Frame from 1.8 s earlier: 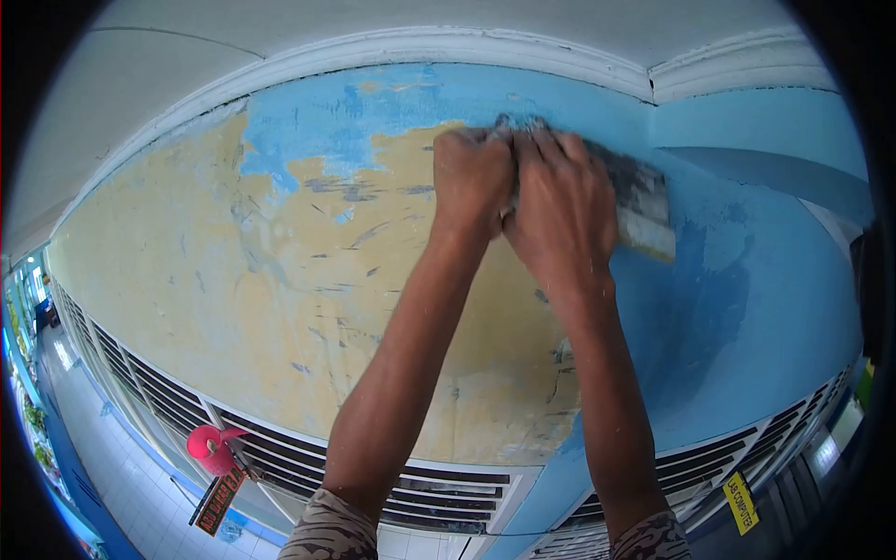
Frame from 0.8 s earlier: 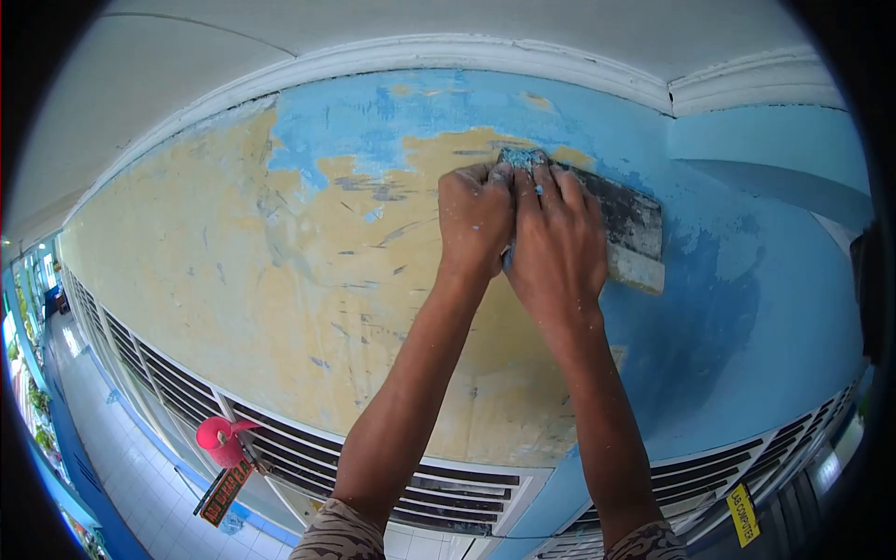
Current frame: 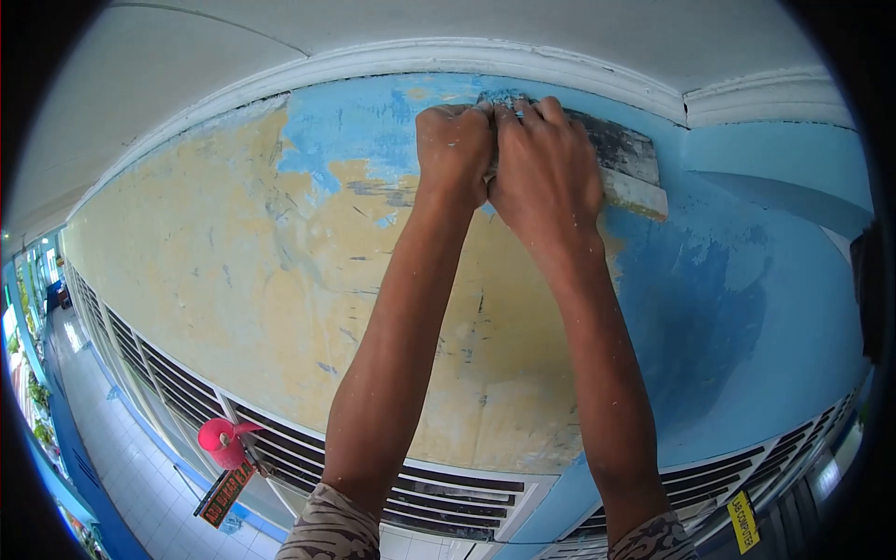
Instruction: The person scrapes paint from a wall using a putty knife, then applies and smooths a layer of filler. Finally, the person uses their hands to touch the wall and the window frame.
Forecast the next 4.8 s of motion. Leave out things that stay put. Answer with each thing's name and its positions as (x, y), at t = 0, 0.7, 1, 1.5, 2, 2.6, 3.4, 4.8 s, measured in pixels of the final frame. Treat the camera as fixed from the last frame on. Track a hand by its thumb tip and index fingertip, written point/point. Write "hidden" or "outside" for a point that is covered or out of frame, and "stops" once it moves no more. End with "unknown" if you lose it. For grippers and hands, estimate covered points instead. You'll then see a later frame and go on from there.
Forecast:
wide rectangular metal scraper blade: (585, 157) (559, 167) (537, 144) (524, 163) (539, 216) (591, 165) (584, 430) outside
left hand: (490, 118)/(494, 133) (461, 128)/(471, 148) (435, 114)/(443, 130) (419, 173)/(417, 156) (442, 190)/(438, 180) (495, 126)/(505, 146) (549, 420)/(541, 410) (484, 557)/(484, 549)
right hand: (508, 159)/(509, 129) (477, 167)/(477, 135) (451, 149)/(453, 126) (432, 175)/(438, 153) (457, 207)/(460, 180) (521, 181)/(517, 144) (552, 454)/(554, 414) (519, 552)/(526, 554)

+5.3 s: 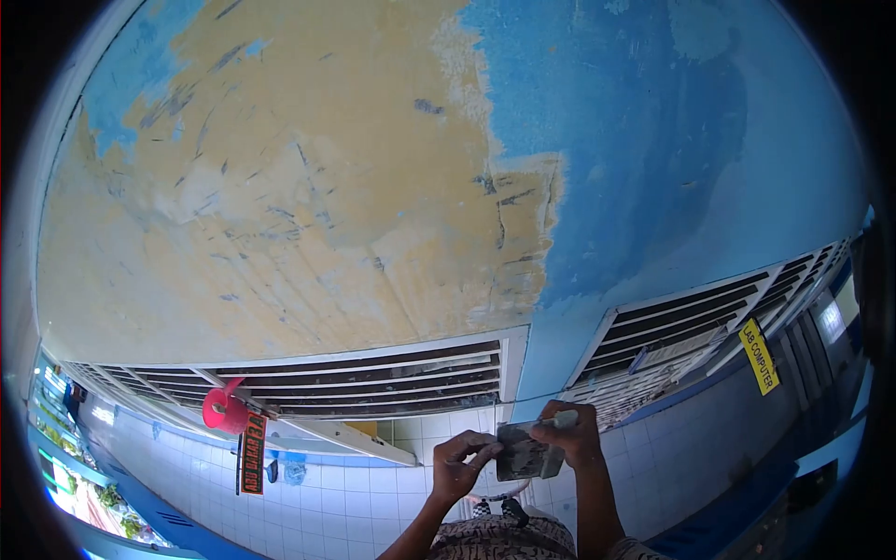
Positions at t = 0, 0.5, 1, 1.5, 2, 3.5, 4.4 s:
wide rectangular metal scraper blade: (528, 451) (571, 415) (501, 417) (501, 365) (487, 350) (490, 330) (494, 316)
left hand: (497, 449)/(495, 444) (471, 469)/(465, 463) (472, 437)/(480, 432) (473, 373)/(456, 362) (459, 350)/(445, 343) (463, 330)/(442, 323) (461, 312)/(443, 303)
right hand: (532, 429)/(541, 429) (618, 387)/(617, 366) (541, 391)/(550, 377) (562, 329)/(559, 352) (539, 323)/(535, 344) (553, 295)/(546, 321) (561, 276)/(562, 311)

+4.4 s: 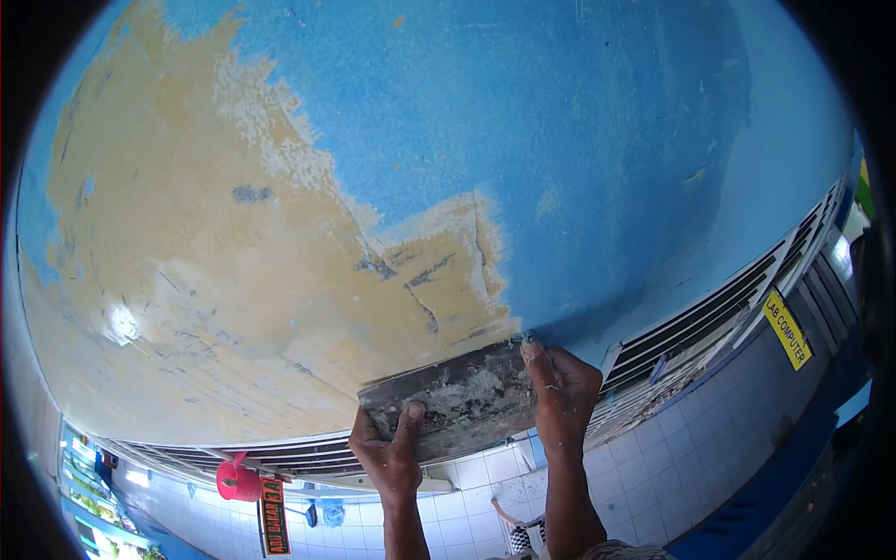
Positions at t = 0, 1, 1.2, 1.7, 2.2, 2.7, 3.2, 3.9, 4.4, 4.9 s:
wide rectangular metal scraper blade: (452, 403) (442, 382) (435, 373) (437, 386) (417, 358) (419, 379) (408, 339) (454, 389) (462, 384) (441, 334)
left hand: (413, 403)/(395, 391) (396, 387)/(373, 370) (389, 387)/(369, 372) (389, 389)/(371, 374) (371, 375)/(352, 358) (370, 373)/(357, 359) (359, 356)/(347, 336) (412, 391)/(398, 377) (413, 379)/(400, 365) (391, 352)/(379, 334)
right hand: (533, 339)/(541, 380) (530, 304)/(540, 339) (527, 301)/(531, 328) (524, 313)/(528, 337) (518, 293)/(522, 311) (520, 291)/(530, 326) (525, 251)/(534, 282) (541, 327)/(548, 341) (550, 305)/(553, 315) (553, 262)/(560, 275)

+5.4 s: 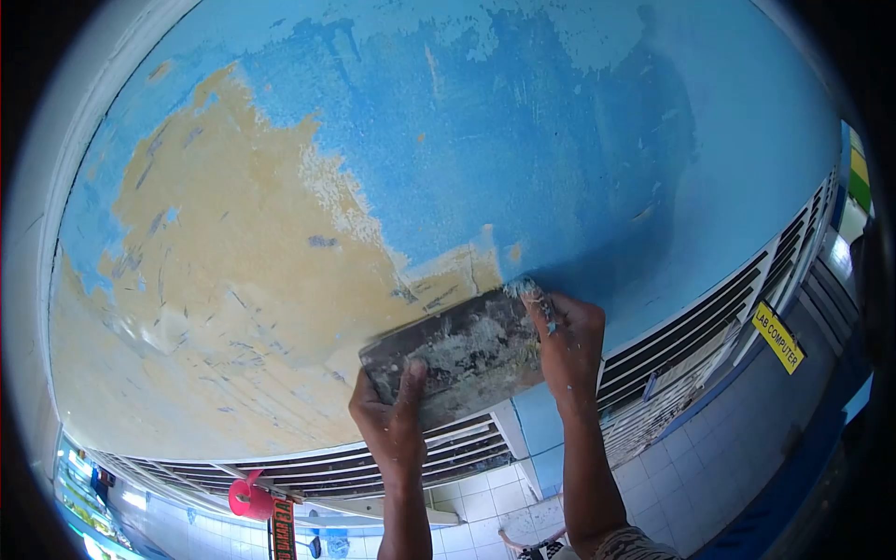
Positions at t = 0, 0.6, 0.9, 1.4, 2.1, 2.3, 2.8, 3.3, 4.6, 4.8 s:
wide rectangular metal scraper blade: (456, 356) (432, 312) (462, 367) (431, 311) (409, 312) (427, 330) (437, 333) (482, 399) stops
left hand: (418, 360)/(404, 348) (391, 333)/(381, 322) (422, 367)/(411, 357) (389, 327)/(380, 313) (364, 328)/(360, 313) (386, 340)/(375, 325) (392, 335)/(382, 317) (453, 393)/(442, 386) stops
right hand: (529, 286)/(535, 306) (519, 250)/(532, 277) (533, 299)/(545, 320) (518, 246)/(529, 262) (493, 238)/(505, 245) (510, 264)/(520, 275) (522, 250)/(531, 265) (543, 356)/(546, 357) (542, 364)/(548, 367) (544, 349)/(549, 347)

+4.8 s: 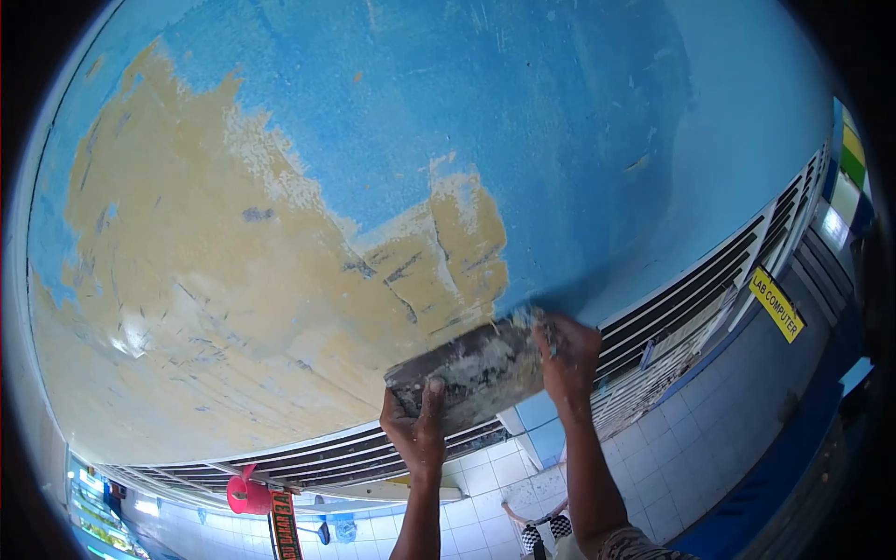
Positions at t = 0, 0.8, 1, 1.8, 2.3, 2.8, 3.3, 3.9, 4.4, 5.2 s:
wide rectangular metal scraper blade: (466, 377) (445, 370) (448, 378) (456, 371) (459, 364) (456, 360) (429, 310) (475, 486) (451, 516) (461, 515)
left hand: (431, 378)/(417, 369) (409, 369)/(397, 361) (413, 378)/(398, 368) (420, 370)/(409, 361) (425, 368)/(412, 358) (418, 363)/(407, 351) (383, 325)/(376, 312) (458, 483)/(447, 474) (433, 513)/(424, 511) (442, 513)/(434, 509)
right hand: (534, 320)/(539, 318) (523, 330)/(529, 337) (522, 334)/(527, 340) (531, 326)/(540, 340) (536, 308)/(547, 322) (536, 301)/(540, 304) (523, 242)/(536, 250) (522, 465)/(521, 439) (524, 511)/(527, 497) (492, 508)/(487, 487)

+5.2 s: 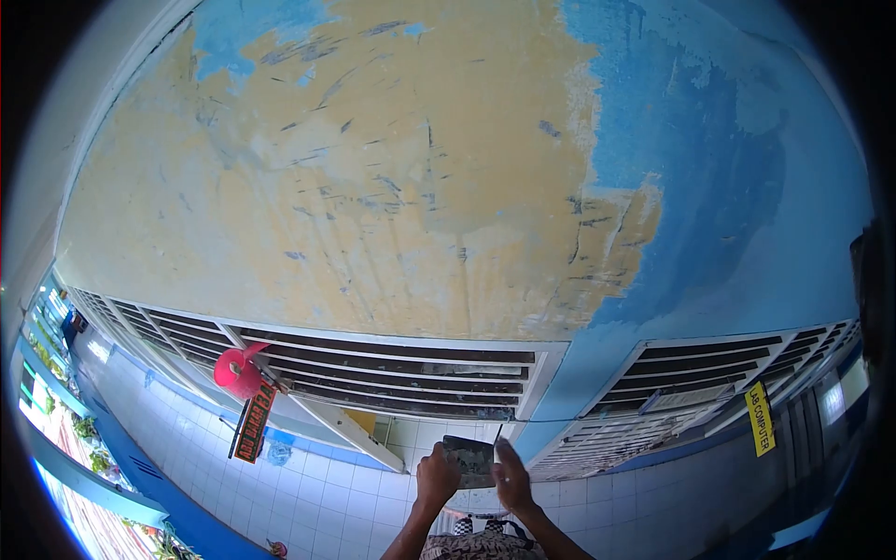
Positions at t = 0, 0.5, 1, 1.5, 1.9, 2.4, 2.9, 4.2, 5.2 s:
wide rectangular metal scraper blade: (468, 462) (462, 455) (457, 456) (447, 450) (468, 458) (488, 395) (479, 364) stops
left hand: (453, 454)/(444, 449) (447, 449)/(440, 445) (438, 451)/(432, 448) (422, 445)/(419, 441) (433, 457)/(440, 457) (454, 461)/(463, 451) (451, 466)/(453, 459) (449, 458)/(454, 463) (432, 464)/(429, 452)
right hand: (494, 467)/(497, 447) (486, 452)/(495, 430) (491, 456)/(499, 436) (497, 462)/(507, 447) (492, 465)/(493, 453) (490, 410)/(503, 392) (478, 360)/(486, 354) (469, 403)/(471, 409) (499, 456)/(508, 464)

